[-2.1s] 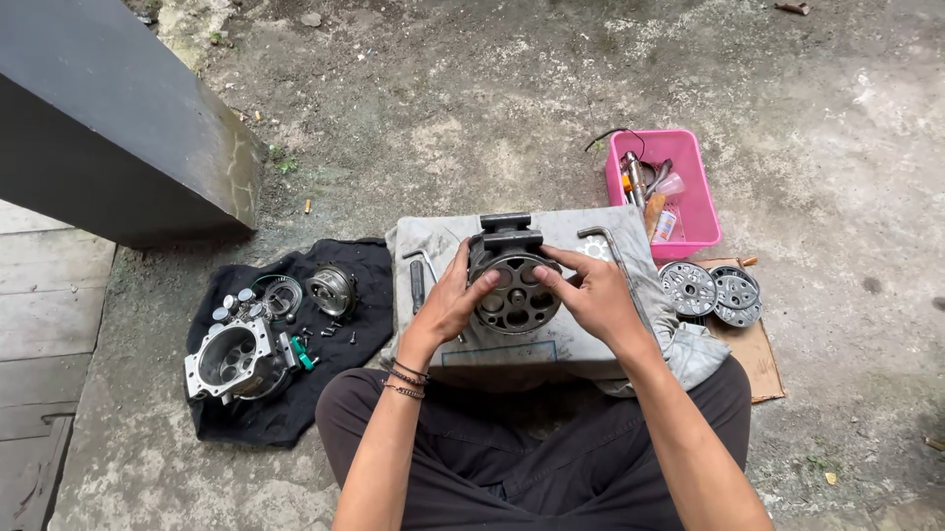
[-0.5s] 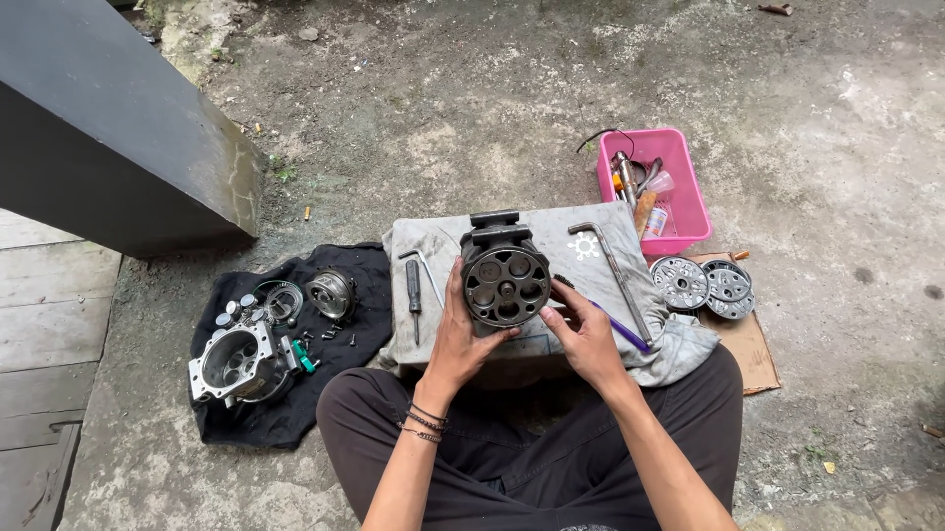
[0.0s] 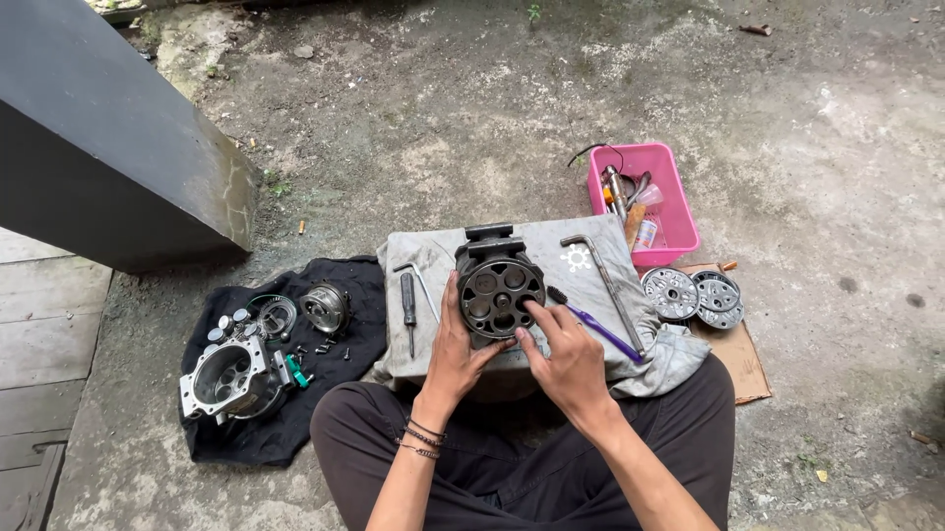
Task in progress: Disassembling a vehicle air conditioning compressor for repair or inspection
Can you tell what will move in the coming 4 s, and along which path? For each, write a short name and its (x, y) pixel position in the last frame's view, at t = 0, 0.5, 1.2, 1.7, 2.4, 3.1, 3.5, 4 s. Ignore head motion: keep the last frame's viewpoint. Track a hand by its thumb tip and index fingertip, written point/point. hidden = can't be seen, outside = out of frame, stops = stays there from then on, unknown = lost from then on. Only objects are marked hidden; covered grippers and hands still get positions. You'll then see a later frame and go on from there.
left hand: (520, 344)/(457, 272) (519, 343)/(454, 274) (509, 329)/(456, 279) (506, 324)/(453, 278) (500, 328)/(453, 279) (490, 331)/(450, 287) (480, 326)/(460, 296) (442, 327)/(451, 320)
right hand: (517, 328)/(523, 304) (514, 329)/(517, 312) (512, 331)/(519, 317) (534, 327)/(545, 338) (541, 339)/(544, 349) (556, 347)/(559, 338) (540, 334)/(550, 310) (575, 327)/(572, 340)

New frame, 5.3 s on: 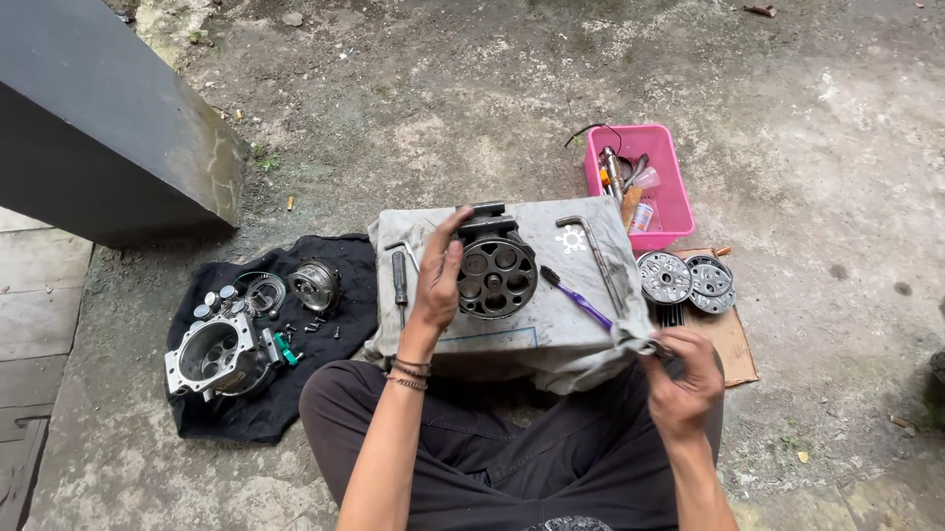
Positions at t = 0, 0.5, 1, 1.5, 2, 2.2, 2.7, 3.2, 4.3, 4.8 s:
light grey cloth: (546, 302) (528, 227) (536, 214) (523, 206) (519, 237) (524, 246) (527, 254) (519, 246) (539, 288) (508, 275)
left hand: (459, 242)/(471, 211) (466, 237)/(481, 214) (472, 239)/(487, 219) (474, 240)/(486, 220) (480, 238)/(491, 216) (481, 239)/(492, 217) (479, 238)/(492, 217) (475, 241)/(487, 219) stops
right hand: (638, 347)/(654, 338) (524, 260)/(532, 265) (511, 278)/(511, 270) (521, 250)/(520, 259) (535, 296)/(519, 255) (542, 307)/(522, 260) (550, 305)/(520, 268) (550, 298)/(513, 269) (515, 344)/(501, 305) (540, 338)/(551, 299)

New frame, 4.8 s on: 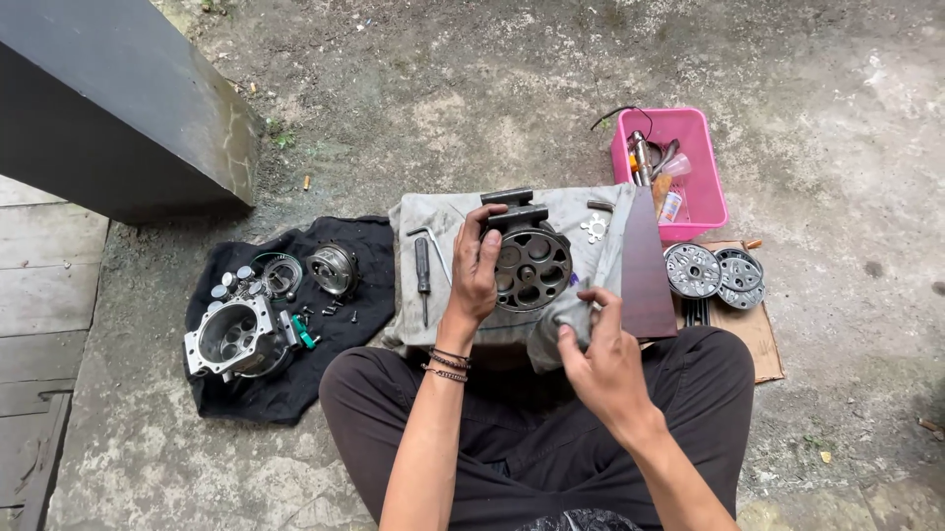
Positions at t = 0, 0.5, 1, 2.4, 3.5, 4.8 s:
light grey cloth: (573, 295) (581, 286) (583, 279) (578, 285) (574, 258) (586, 306)
left hand: (495, 233)/(508, 208) (496, 233)/(508, 208) (496, 232)/(510, 207) (500, 231)/(508, 202) (483, 229)/(519, 201) (517, 249)/(506, 213)
right hand: (565, 333)/(578, 293) (522, 319)/(524, 285) (528, 323)/(527, 313) (511, 334)/(510, 279) (489, 322)/(493, 260) (760, 337)/(772, 329)

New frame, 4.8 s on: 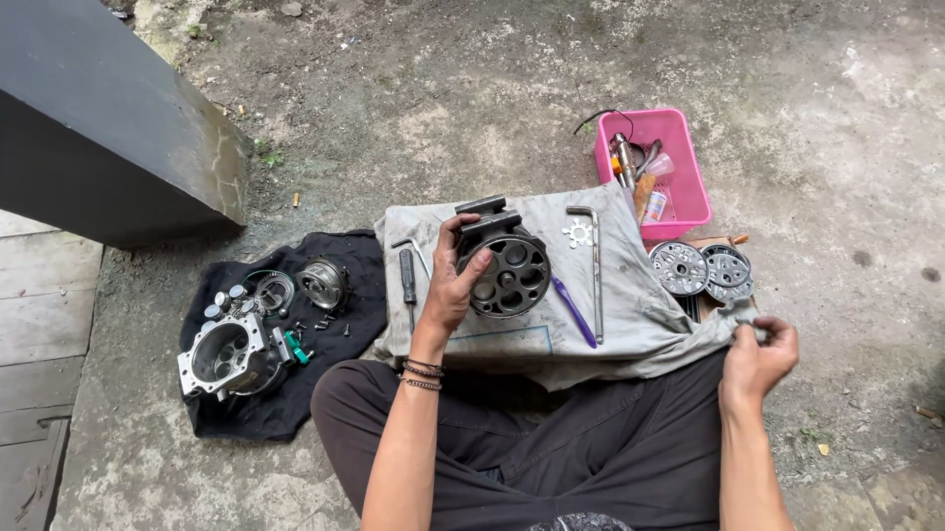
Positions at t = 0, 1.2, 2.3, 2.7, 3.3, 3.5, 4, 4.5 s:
light grey cloth: (558, 305) (559, 308) (580, 286) (577, 282) (564, 287) (573, 266) stops
left hand: (492, 253)/(481, 218) (485, 262)/(466, 210) (624, 392)/(620, 367) (630, 365)/(610, 379) (637, 390)/(629, 368) (633, 403)/(638, 387) (597, 400)/(596, 400) (598, 379)/(600, 377)
right hand: (744, 328)/(755, 320) (650, 272)/(656, 277) (682, 302)/(703, 304) (667, 320)/(668, 307) (661, 309)/(659, 311) (672, 280)/(678, 289) (736, 270)/(768, 283) (721, 274)/(736, 286)

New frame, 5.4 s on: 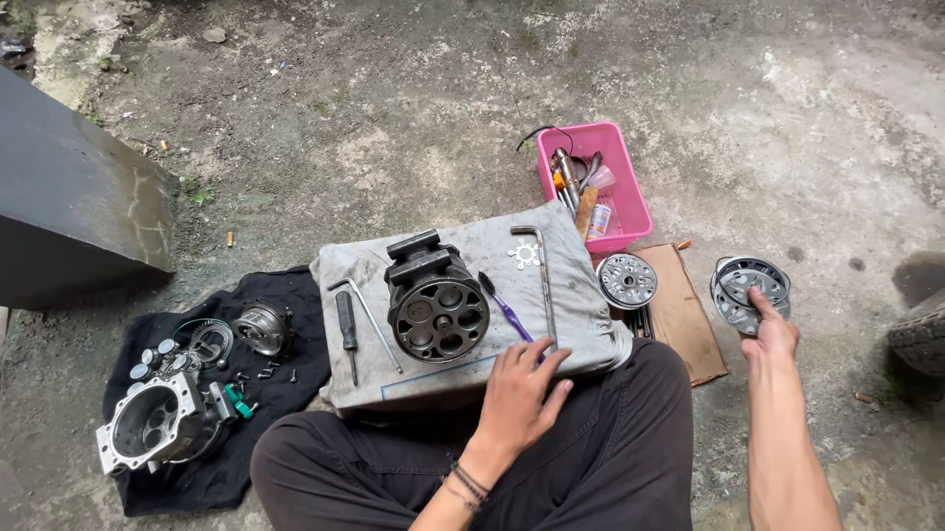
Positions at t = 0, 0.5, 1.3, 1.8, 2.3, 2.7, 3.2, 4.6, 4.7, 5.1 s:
round cylinder head with valve plate and O-ring: (750, 294) (591, 306) (585, 310) (585, 313) stops
small star-shaped metal reed valve: (524, 254) (524, 254) (524, 254) (524, 254) (524, 254) (524, 254) (520, 253) (522, 261) (520, 259) (575, 217)
left hand: (565, 385)/(566, 349) (554, 361)/(547, 338) (546, 345)/(541, 345) (541, 342)/(537, 346) (571, 329)/(566, 336) (565, 329)/(558, 338) (560, 340)/(548, 345) stops
right hand: (759, 291)/(764, 296) (596, 304)/(615, 271) (587, 300)/(609, 287) (602, 296)/(614, 291) (622, 306)/(613, 302) (606, 312)/(605, 306) (520, 260)/(531, 243) (517, 275)/(526, 256) (516, 276)/(527, 256) (564, 208)/(567, 200)

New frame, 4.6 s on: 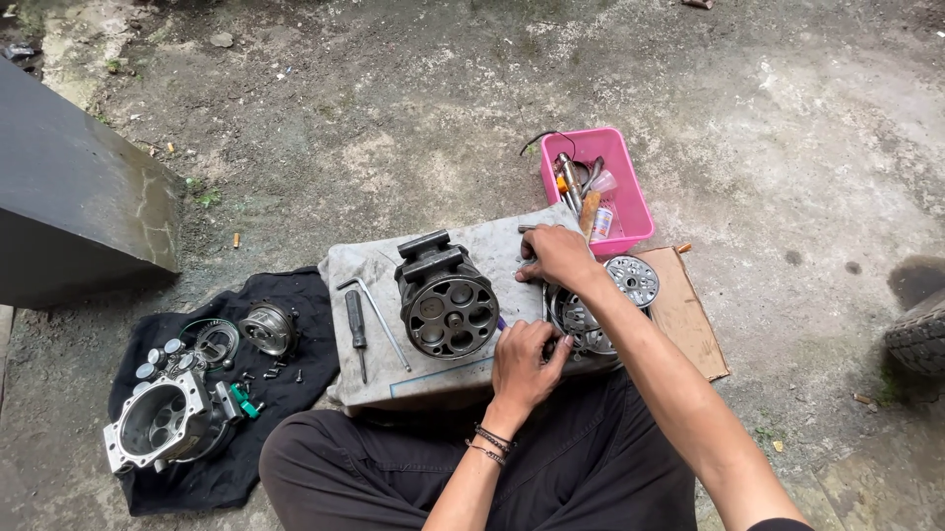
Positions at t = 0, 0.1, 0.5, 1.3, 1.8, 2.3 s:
small star-shaped metal reed valve: (527, 263) (525, 260) (581, 219) (636, 281) hidden hidden
left hand: (571, 340)/(560, 342) (572, 340)/(560, 342) (574, 339)/(563, 343) (571, 335)/(559, 343) (563, 330)/(556, 339) (542, 319)/(544, 329)
right hand: (522, 276)/(531, 257) (521, 277)/(532, 258) (570, 210)/(573, 202) (644, 281)/(645, 276) (649, 279)/(656, 275) (612, 280)/(615, 286)

